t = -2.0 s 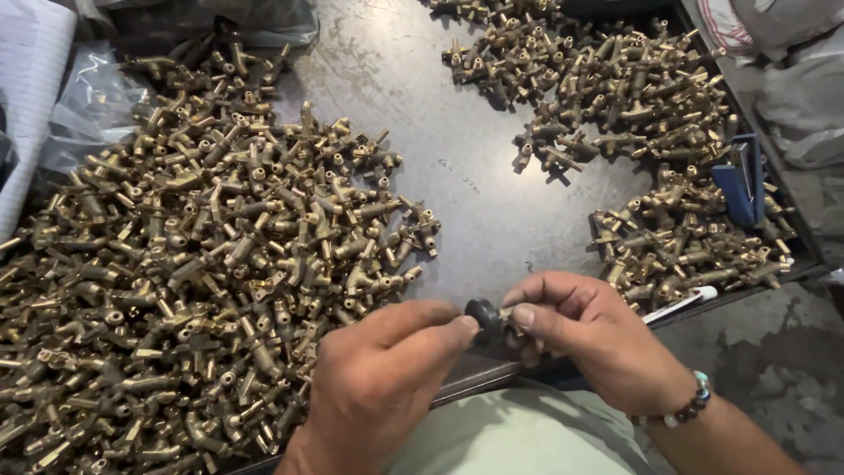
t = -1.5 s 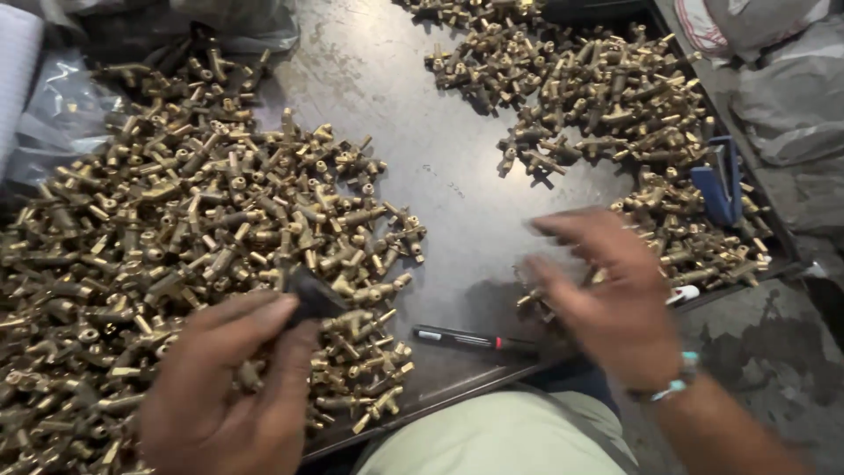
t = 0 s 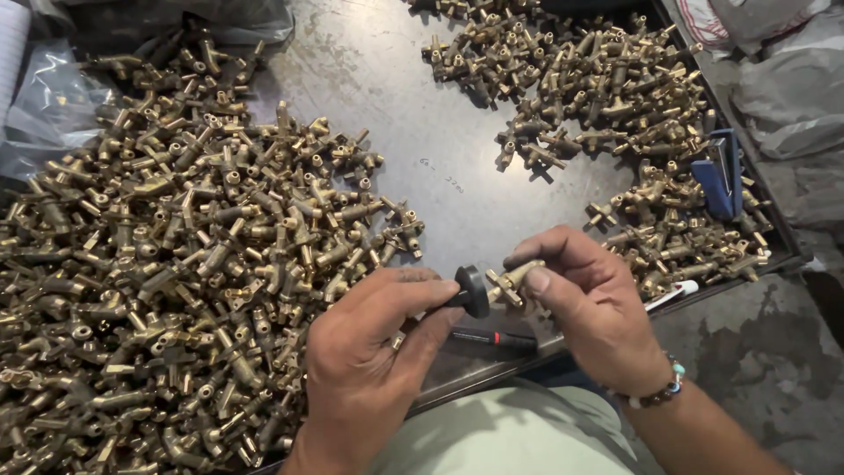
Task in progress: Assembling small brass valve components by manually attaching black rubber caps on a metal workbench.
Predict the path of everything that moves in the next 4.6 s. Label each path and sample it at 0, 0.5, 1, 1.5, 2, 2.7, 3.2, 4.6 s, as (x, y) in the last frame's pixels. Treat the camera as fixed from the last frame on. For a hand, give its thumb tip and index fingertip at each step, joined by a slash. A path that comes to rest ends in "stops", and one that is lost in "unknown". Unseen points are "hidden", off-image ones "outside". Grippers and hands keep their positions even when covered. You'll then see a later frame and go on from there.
black round cap with stem: (471, 292) (478, 314) (482, 315) (341, 280) (424, 296) (490, 301) (476, 315) (498, 334)
small brass valve: (512, 282) (506, 313) (510, 310) (389, 271) hidden hidden hidden hidden
small brass valve: (539, 291) (539, 291) (539, 291) (539, 291) (526, 276) (517, 296) (508, 314) (520, 323)
left hand: (453, 315)/(448, 288) (455, 333)/(454, 309) (458, 332)/(456, 306) (335, 300)/(313, 280) (407, 315)/(401, 292) (466, 321)/(470, 298) (453, 323)/(455, 309) (473, 350)/(478, 335)
right hand: (535, 276)/(518, 264) (513, 327)/(508, 305) (515, 318)/(505, 299) (555, 236)/(562, 160) (540, 283)/(542, 271) (540, 289)/(516, 290) (514, 322)/(499, 299) (522, 331)/(508, 325)

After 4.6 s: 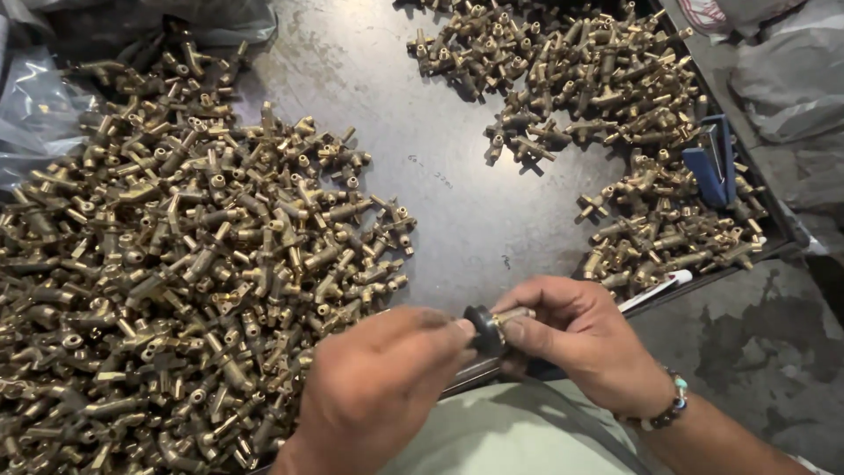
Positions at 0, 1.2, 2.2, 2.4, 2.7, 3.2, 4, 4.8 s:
black round cap with stem: (484, 331) (304, 282) (464, 296) (469, 295) (459, 313) (471, 321) (347, 266) (403, 283)
small brass valve: hidden hidden (496, 290) (496, 296) (491, 312) (498, 316) hidden hidden
handful of brass valves: (470, 62) (470, 62) (470, 62) (470, 62) (470, 62) (470, 62) (467, 46) (486, 151)
left hand: (461, 348)/(464, 333) (298, 313)/(275, 294) (438, 314)/(439, 291) (444, 314)/(446, 291) (440, 324)/(439, 304) (438, 339)/(449, 319) (337, 292)/(316, 271) (389, 303)/(379, 281)
right hand: (512, 329)/(499, 323) (506, 251)/(497, 193) (523, 281)/(504, 279) (517, 285)/(498, 295) (502, 318)/(490, 302) (498, 288)/(495, 324) (446, 88)/(449, 12) (452, 186)/(439, 144)

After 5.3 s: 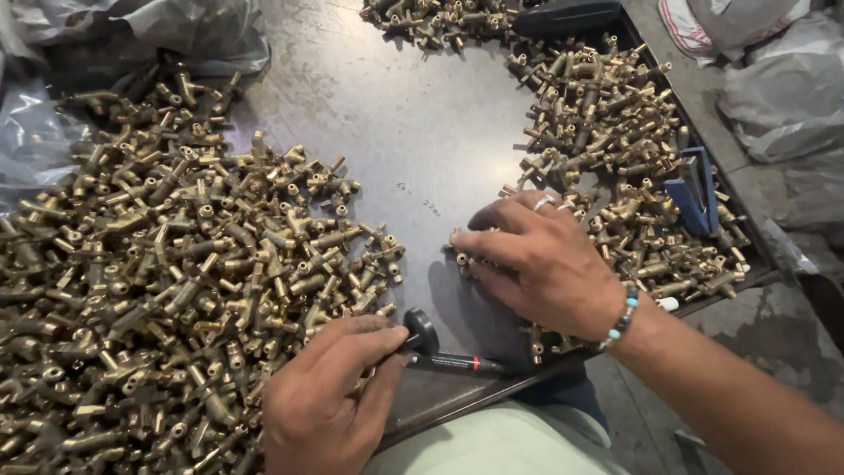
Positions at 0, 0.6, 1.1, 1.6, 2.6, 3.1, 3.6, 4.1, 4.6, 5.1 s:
black round cap with stem: (419, 331) (415, 339) (441, 333) (448, 344) (281, 307) (398, 327) (440, 337) (440, 348) (458, 365) (440, 359)
handful of brass valves: (508, 251) (537, 264) stops
small brass valve: hidden (465, 269) (474, 327) (477, 339) (335, 287) hidden hidden hidden hidden hidden
small brass valve: hidden hidden hidden hidden hidden (465, 263) (471, 329) (468, 341) (488, 343) (469, 355)
left hand: (397, 355)/(394, 329) (395, 366)/(391, 337) (418, 355)/(414, 333) (429, 363)/(423, 342) (285, 344)/(258, 328) (380, 348)/(367, 323) (419, 359)/(414, 330) (420, 362)/(418, 345) (434, 387)/(441, 367) (421, 383)/(419, 356)
right hand: (476, 274)/(458, 237) (470, 290)/(475, 266) (495, 317)/(472, 325) (477, 343)/(461, 332) (445, 307)/(433, 240) (486, 277)/(489, 260) (493, 345)/(483, 326) (482, 355)/(478, 328) (496, 338)/(477, 341) (481, 378)/(479, 350)

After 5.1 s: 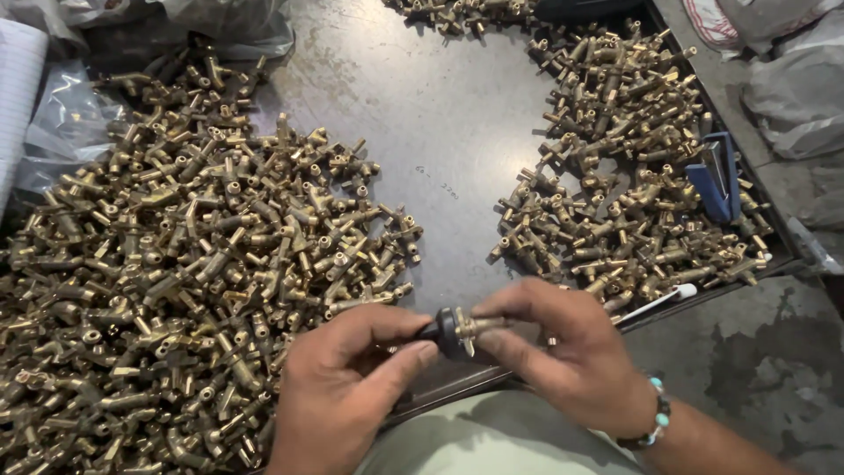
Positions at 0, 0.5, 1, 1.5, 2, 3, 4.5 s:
black round cap with stem: (447, 332) (315, 305) (371, 309) (424, 306) (434, 314) (458, 312) (409, 307)
small brass valve: (475, 329) (380, 271) hidden hidden hidden hidden hidden
small brass valve: hidden hidden (483, 199) (494, 208) (497, 211) (487, 311) hidden
left hand: (428, 354)/(427, 329) (310, 331)/(287, 316) (361, 333)/(343, 311) (411, 324)/(401, 302) (420, 335)/(413, 311) (434, 333)/(439, 313) (398, 328)/(376, 307)
right hand: (487, 351)/(485, 323) (461, 293)/(441, 228) (487, 197)/(492, 193) (499, 212)/(508, 199) (503, 218)/(502, 204) (495, 301)/(477, 301) (501, 255)/(501, 242)

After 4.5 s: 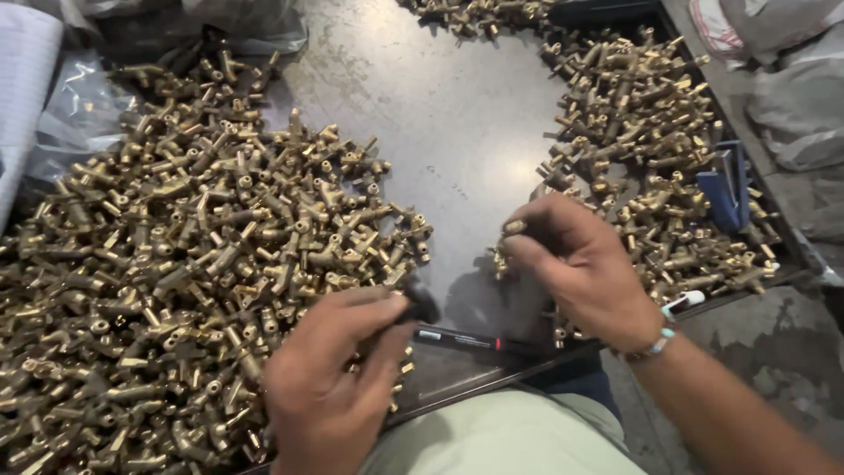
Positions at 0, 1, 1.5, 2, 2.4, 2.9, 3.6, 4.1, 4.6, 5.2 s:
black round cap with stem: (418, 300) (468, 314) (432, 328) (447, 335) (454, 313) (456, 330) (444, 314) (457, 331) (451, 319) (458, 306)
small brass valve: (517, 231) (495, 306) (372, 269) hidden hidden hidden hidden hidden hidden hidden
small brass valve: hidden (469, 264) (469, 264) (466, 259) (483, 305) (484, 327) (405, 265) hidden hidden hidden
small brass valve: hidden hidden hidden hidden hidden hidden hidden (556, 179) (515, 225) (486, 304)
left hand: (406, 321)/(384, 299) (445, 333)/(445, 316) (408, 359)/(410, 337) (432, 359)/(426, 337) (432, 332)/(427, 312) (435, 348)/(436, 331) (425, 344)/(420, 323) (435, 356)/(431, 329) (435, 351)/(428, 323) (439, 327)/(434, 301)
right hand: (508, 251)/(508, 238) (504, 321)/(499, 296) (448, 279)/(439, 194) (473, 276)/(482, 260) (503, 309)/(490, 297) (496, 337)/(483, 316) (465, 291)/(447, 212) (548, 182)/(564, 168) (541, 222)/(523, 217) (501, 293)/(485, 297)

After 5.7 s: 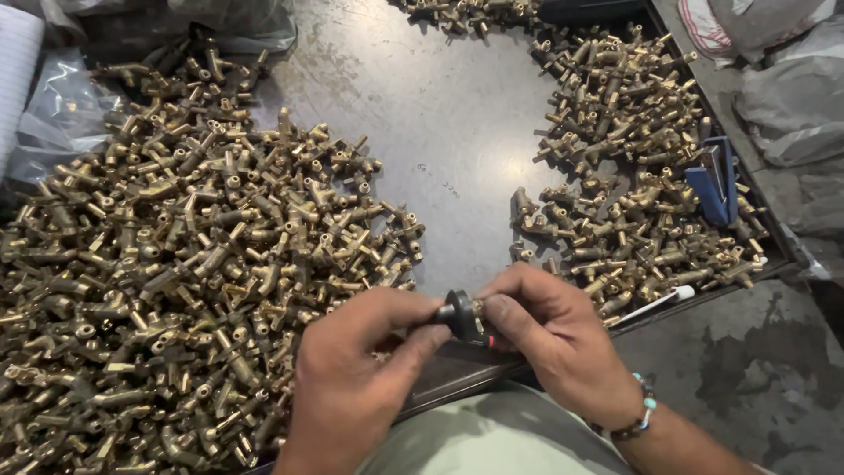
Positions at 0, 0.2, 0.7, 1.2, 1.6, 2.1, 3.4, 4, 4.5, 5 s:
black round cap with stem: (460, 315) (470, 327) (431, 328) (450, 306) (470, 307) (470, 308) (420, 305) (424, 332) (427, 352) (399, 352)
small brass valve: hidden hidden hidden (495, 241) (496, 306) (498, 311) hidden hidden hidden hidden
small brass valve: hidden hidden hidden hidden hidden hidden (507, 272) (514, 279) (497, 288) (505, 284)
left hand: (440, 336)/(439, 314) (440, 353)/(455, 336) (407, 353)/(406, 332) (437, 330)/(428, 305) (449, 324)/(447, 299) (452, 328)/(451, 305) (420, 326)/(416, 302) (392, 338)/(411, 318) (406, 344)/(413, 342) (382, 366)/(394, 343)
right hand: (496, 305)/(485, 315) (501, 296)/(501, 329) (513, 206)/(483, 175) (515, 256)/(508, 236) (503, 319)/(489, 296) (507, 314)/(497, 299) (524, 273)/(510, 254) (529, 289)/(520, 263) (510, 298)/(496, 279) (528, 284)/(511, 291)

